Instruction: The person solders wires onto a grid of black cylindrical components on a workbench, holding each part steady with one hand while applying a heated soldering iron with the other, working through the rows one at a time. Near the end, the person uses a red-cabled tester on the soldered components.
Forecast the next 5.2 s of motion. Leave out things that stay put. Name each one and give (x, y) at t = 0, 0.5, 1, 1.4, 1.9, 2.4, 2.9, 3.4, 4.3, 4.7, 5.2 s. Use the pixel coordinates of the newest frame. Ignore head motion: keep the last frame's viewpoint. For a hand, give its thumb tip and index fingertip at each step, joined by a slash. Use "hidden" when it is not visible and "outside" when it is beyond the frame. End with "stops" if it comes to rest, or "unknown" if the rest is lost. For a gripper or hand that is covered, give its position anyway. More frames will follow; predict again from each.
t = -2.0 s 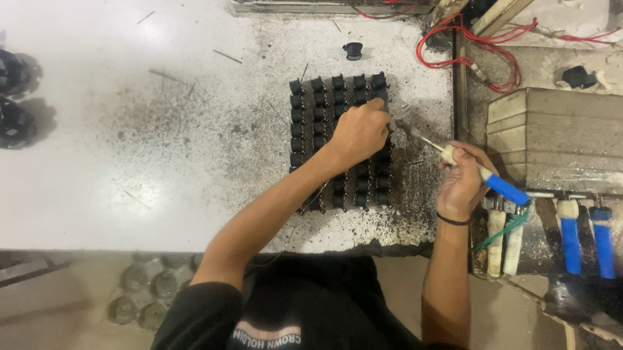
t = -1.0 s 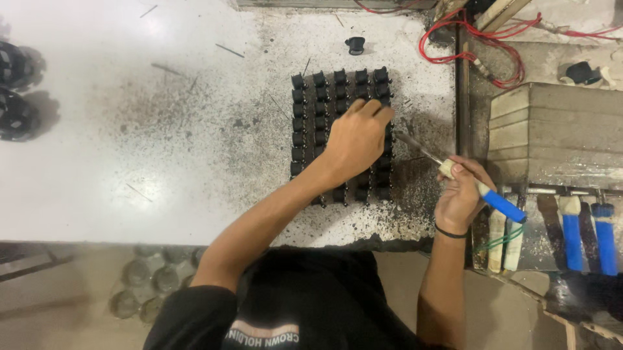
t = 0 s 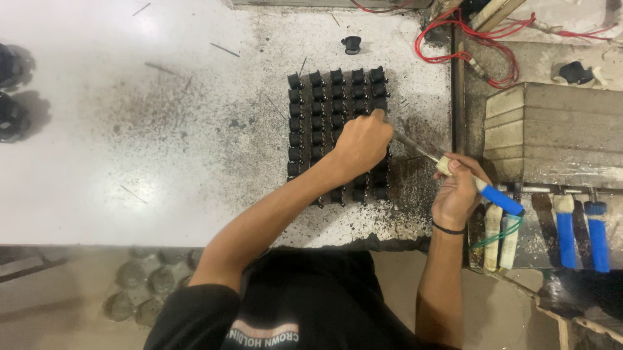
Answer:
blue-handled soldering iron: (458, 172) (456, 174) (458, 174) (468, 189) (452, 192) (454, 194) (452, 194) (448, 212) stops
left hand: (381, 136)/(380, 136) (377, 134)/(379, 135) (375, 133)/(377, 134) (375, 130)/(373, 124) (378, 147)/(379, 146) (376, 148)/(382, 146) (381, 145)/(381, 143) (374, 165)/(377, 163) (377, 165)/(381, 164) (377, 164)/(379, 163) (379, 161)/(380, 157)
right hand: (457, 164)/(451, 157) (457, 164)/(452, 157) (458, 165)/(453, 158) (469, 180)/(466, 172) (452, 183)/(446, 174) (456, 186)/(452, 178) (452, 186)/(447, 178) (450, 207)/(444, 196) stops

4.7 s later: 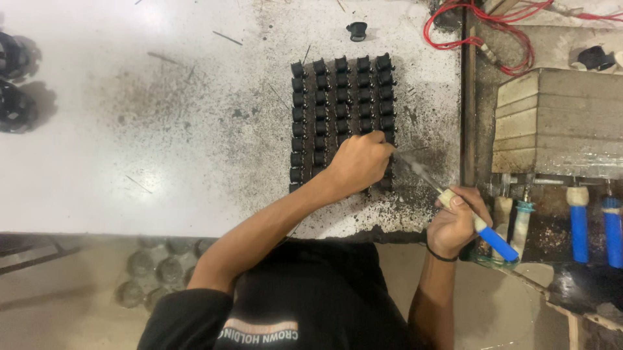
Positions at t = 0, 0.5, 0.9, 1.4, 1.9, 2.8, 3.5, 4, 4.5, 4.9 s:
blue-handled soldering iron: (458, 206) (456, 207) (459, 223) (458, 220) (455, 223) (477, 227) (454, 243) stops
left hand: (382, 156)/(386, 155) (385, 152)/(386, 149) (378, 171)/(384, 163) (380, 177)/(385, 171) (379, 172)/(384, 169) (382, 169)/(381, 167) (377, 194)/(387, 185) stops
right hand: (460, 201)/(456, 190) (456, 201)/(451, 190) (460, 219)/(455, 208) (457, 216)/(451, 205) (454, 217)/(450, 205) (482, 224)/(479, 211) (455, 239)/(451, 226) (456, 238)/(450, 225) (458, 242)/(455, 231) (456, 240)/(453, 229)

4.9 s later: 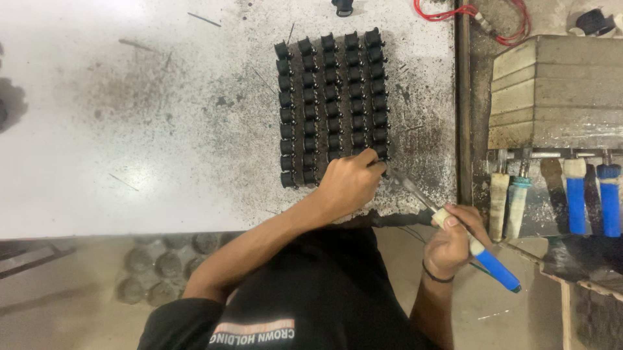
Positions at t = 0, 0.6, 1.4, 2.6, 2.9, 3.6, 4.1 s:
blue-handled soldering iron: (453, 227) (447, 230) (446, 213) (555, 203) stops
left hand: (373, 177)/(380, 171) (371, 177)/(382, 166) (372, 160)/(380, 151) (178, 159)/(178, 163) (194, 183)/(187, 182) (199, 186)/(194, 182) (199, 189)/(195, 186)
right hand: (452, 220)/(450, 209) (447, 222)/(444, 211) (442, 207)/(444, 194) (569, 203)/(541, 182) outside/(540, 345) outside (523, 233)/(506, 214)

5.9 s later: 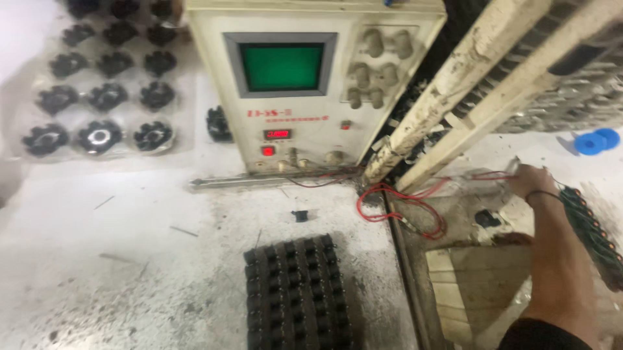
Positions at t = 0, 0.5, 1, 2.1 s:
red-cabled test probes: (423, 204) (459, 184) (464, 204) (380, 290)
right hand: (500, 172)/(510, 168) (615, 118)/(606, 118) (553, 235)/(545, 221) (390, 333)/(391, 327)

